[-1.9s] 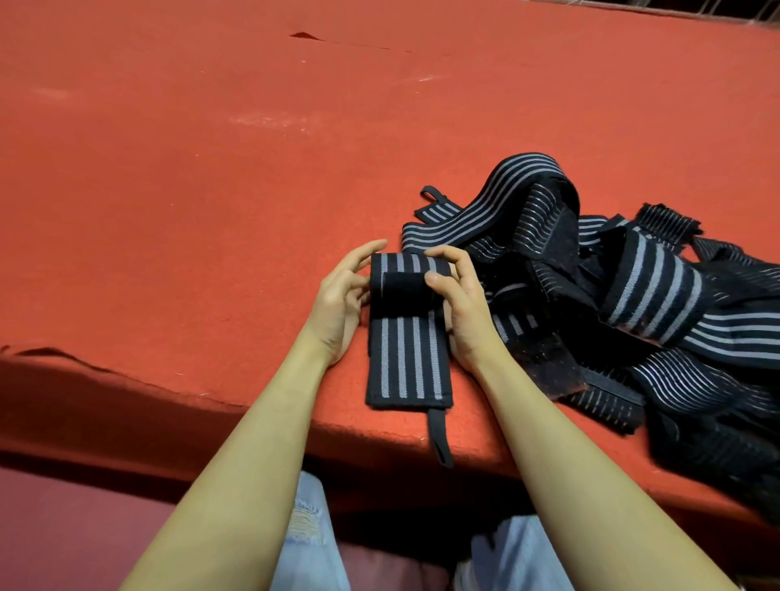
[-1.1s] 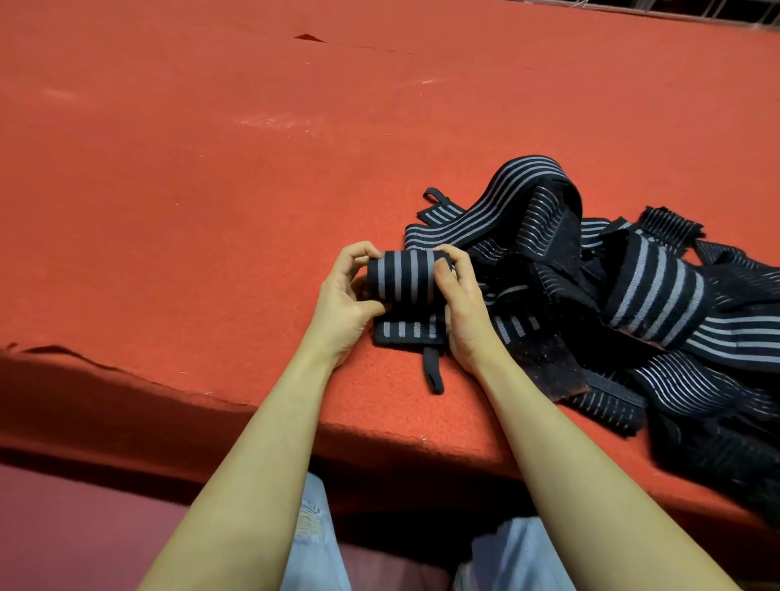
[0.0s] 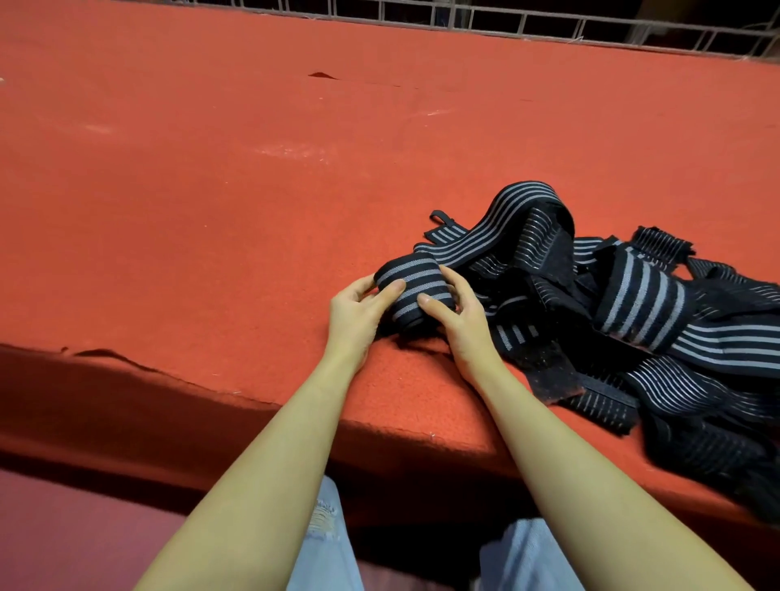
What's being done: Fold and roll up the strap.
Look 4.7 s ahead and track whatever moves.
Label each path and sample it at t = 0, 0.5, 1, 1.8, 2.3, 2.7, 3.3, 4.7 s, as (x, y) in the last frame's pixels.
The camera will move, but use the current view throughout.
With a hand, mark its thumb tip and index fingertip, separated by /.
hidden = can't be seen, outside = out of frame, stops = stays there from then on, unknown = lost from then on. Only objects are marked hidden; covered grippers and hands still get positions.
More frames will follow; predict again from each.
black strap with grey stripes: (412, 290) (392, 216) (384, 185) (385, 201) stops
black strap with grey stripes: (496, 223) (496, 223) (496, 223) (496, 223) (496, 223) (528, 209) (588, 115) (381, 281)
black strap with thin pinstripes: (539, 242) (539, 242) (539, 242) (539, 242) (539, 242) (539, 242) hidden (539, 221)
left hand: (400, 286)/(398, 277) (376, 194)/(375, 187) (369, 185)/(366, 182) (364, 184)/(368, 183) (453, 204)/(460, 194) (517, 238)/(514, 191) (552, 102)/(581, 75) (458, 259)/(448, 250)
right hand: (417, 301)/(432, 271) (395, 222)/(414, 205) (383, 183)/(397, 184) (400, 200)/(400, 194) (500, 209)/(499, 186) (553, 225)/(546, 187) (595, 108)/(562, 122) (471, 274)/(483, 245)

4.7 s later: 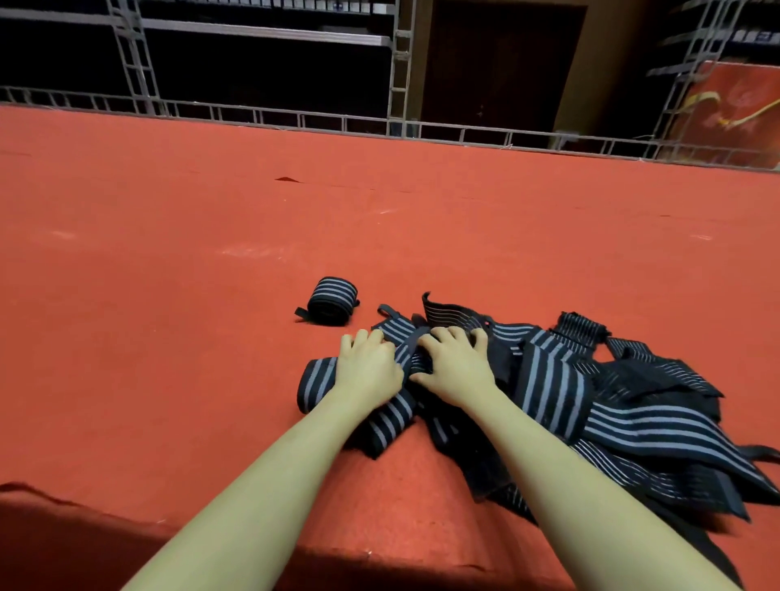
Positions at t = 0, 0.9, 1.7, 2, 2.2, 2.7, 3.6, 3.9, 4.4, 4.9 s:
black strap with grey stripes: (322, 383) (315, 391) (312, 404) (300, 409) (298, 413) (295, 425) (384, 410) (373, 403) outside outside
black strap with thin pinstripes: (463, 319) (451, 335) (455, 328) (450, 329) (448, 335) (456, 333) (490, 459) stops
left hand: (395, 357)/(387, 348) (384, 342)/(385, 347) (396, 349)/(391, 336) (384, 355)/(388, 350) (385, 361)/(391, 356) (386, 356)/(389, 349) (357, 243)/(346, 251) (353, 210)/(355, 226) (351, 151)/(358, 150) (343, 209)/(347, 215)
right hand: (409, 369)/(419, 341) (431, 380)/(425, 381) (402, 364)/(399, 361) (402, 378)/(396, 369) (408, 387)/(407, 386) (435, 367)/(420, 359) (398, 270)/(405, 263) (403, 320)/(396, 319) (392, 258)/(392, 268) (375, 272)/(382, 286)

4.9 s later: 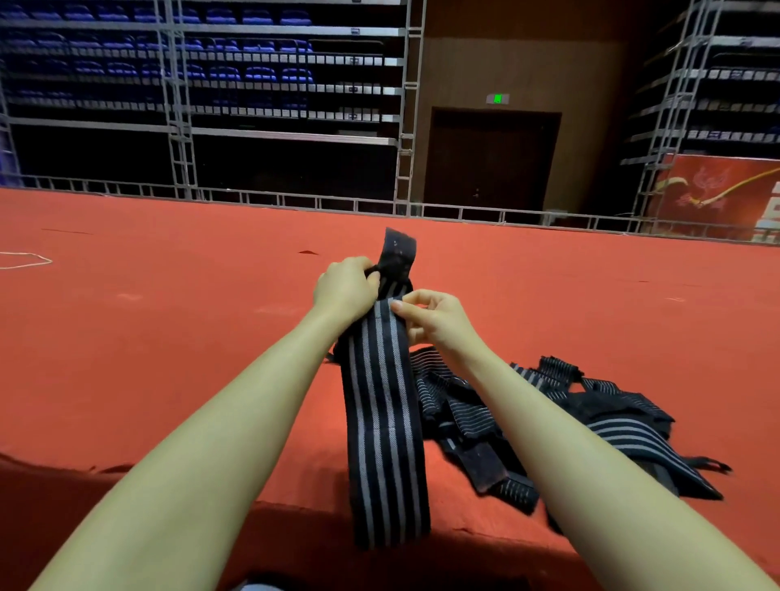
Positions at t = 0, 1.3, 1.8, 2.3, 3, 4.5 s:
black strap with grey stripes: (383, 396) (363, 455) (360, 469) stops
black strap with grey stripes: (536, 384) (536, 384) (536, 384) (519, 361) (501, 324) (453, 357)
black strap with thin pinstripes: (448, 396) (448, 396) (453, 356) (466, 356) (465, 402) (416, 426)
left hand: (372, 270)/(374, 274) (358, 356)/(362, 345) (429, 362)/(437, 352) (484, 391)/(485, 373) (487, 338)/(483, 328) (431, 345)/(417, 357)
right hand: (392, 305)/(397, 312) (385, 373)/(385, 371) (469, 363)/(476, 352) (530, 374)/(529, 380) (505, 316)/(495, 311) (493, 357)/(479, 357)

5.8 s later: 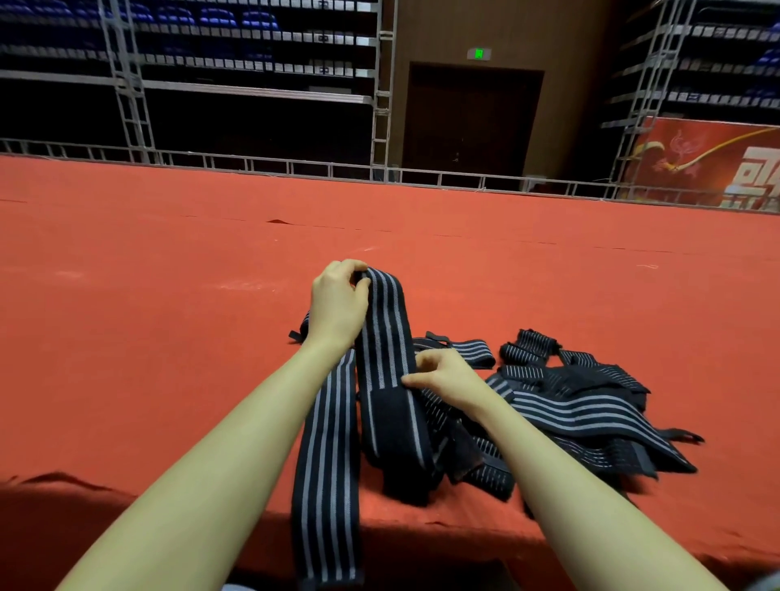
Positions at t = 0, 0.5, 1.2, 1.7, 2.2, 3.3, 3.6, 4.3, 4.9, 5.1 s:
black strap with grey stripes: (390, 366) (409, 368) (400, 341) (411, 319) (375, 338) (375, 339) (344, 424) (338, 440) (351, 389) (357, 372)
left hand: (359, 274)/(362, 262) (381, 325)/(396, 276) (355, 280)/(356, 264) (402, 310)/(405, 286) (367, 301)/(356, 301) (366, 322)/(366, 325) (388, 326)/(382, 332) (374, 353)/(363, 368) (357, 284)/(358, 291) (346, 266)/(357, 271)
right hand: (402, 381)/(407, 378) (409, 296)/(401, 285) (423, 333)/(419, 330) (411, 292)/(400, 286) (447, 324)/(441, 329) (411, 320)/(419, 317) (407, 317)/(394, 323) (429, 314)/(426, 317) (376, 335)/(387, 325) (372, 356)/(377, 345)

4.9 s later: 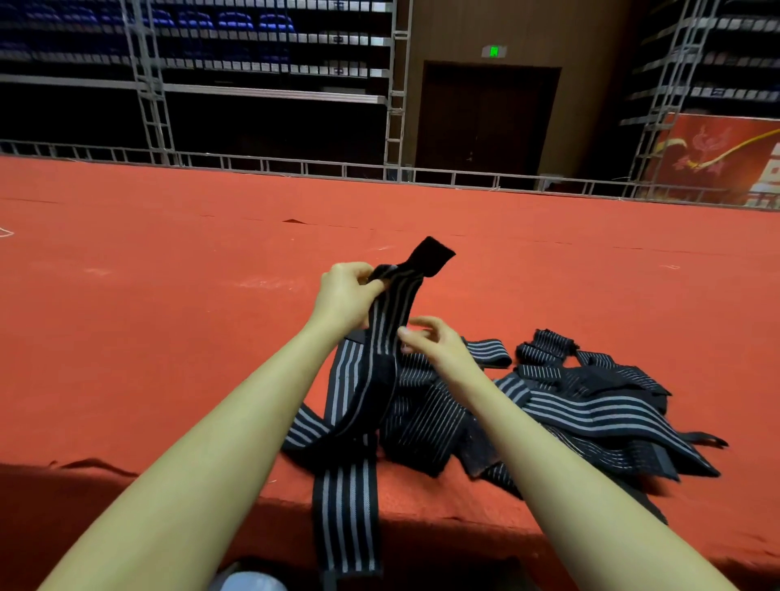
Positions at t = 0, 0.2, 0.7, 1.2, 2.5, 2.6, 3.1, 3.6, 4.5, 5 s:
black strap with grey stripes: (372, 384) (377, 367) (385, 340) (378, 348) (375, 431) (372, 430) (360, 433) (351, 427) (334, 381) (291, 385)
left hand: (377, 282)/(378, 288) (367, 264)/(378, 269) (396, 291)/(391, 272) (385, 264)/(388, 251) (349, 331)/(350, 319) (350, 333)/(350, 322) (341, 320)/(341, 323) (318, 310)/(308, 327) (315, 297)/(315, 300) (285, 306)/(288, 285)
right hand: (395, 332)/(405, 323) (391, 352)/(396, 342) (408, 271)/(414, 272) (398, 355)/(400, 353) (377, 390)/(382, 377) (373, 376)/(388, 352) (332, 358)/(358, 330) (306, 370)/(345, 332) (332, 323)/(338, 297) (298, 341)/(308, 318)

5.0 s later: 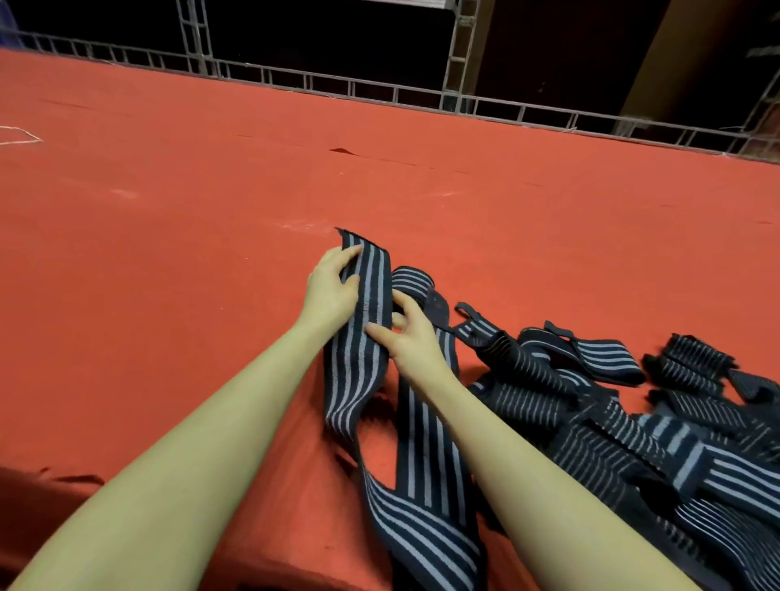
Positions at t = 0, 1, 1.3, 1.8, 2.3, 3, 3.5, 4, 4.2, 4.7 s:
black strap with grey stripes: (353, 384) (358, 405) (369, 428) (362, 434) (348, 469) (345, 425) stops
black strap with thin pinstripes: (585, 451) (585, 451) (585, 451) (585, 451) (585, 451) (587, 503) (568, 496) (620, 519) stops
black strap with grey stripes: (591, 358) (591, 358) (591, 358) (591, 358) (591, 358) (591, 358) (570, 373) (614, 354) (624, 331) (604, 365)
left hand: (351, 274)/(356, 244) (346, 371)/(335, 362) (352, 381)/(336, 365) (341, 359)/(334, 347) (363, 386)/(352, 373) (614, 424)/(605, 394) (605, 423)/(594, 384) (652, 391)/(676, 334) (648, 351)/(709, 296) (619, 382)/(621, 368)
right hand: (368, 328)/(380, 294) (369, 413)/(366, 390) (396, 412)/(378, 382) (404, 392)/(387, 376) (424, 409)/(404, 405) (646, 416)/(663, 405) (638, 435)/(633, 431) (734, 384)/(707, 350) (757, 362)/(733, 325) (722, 401)/(691, 398)

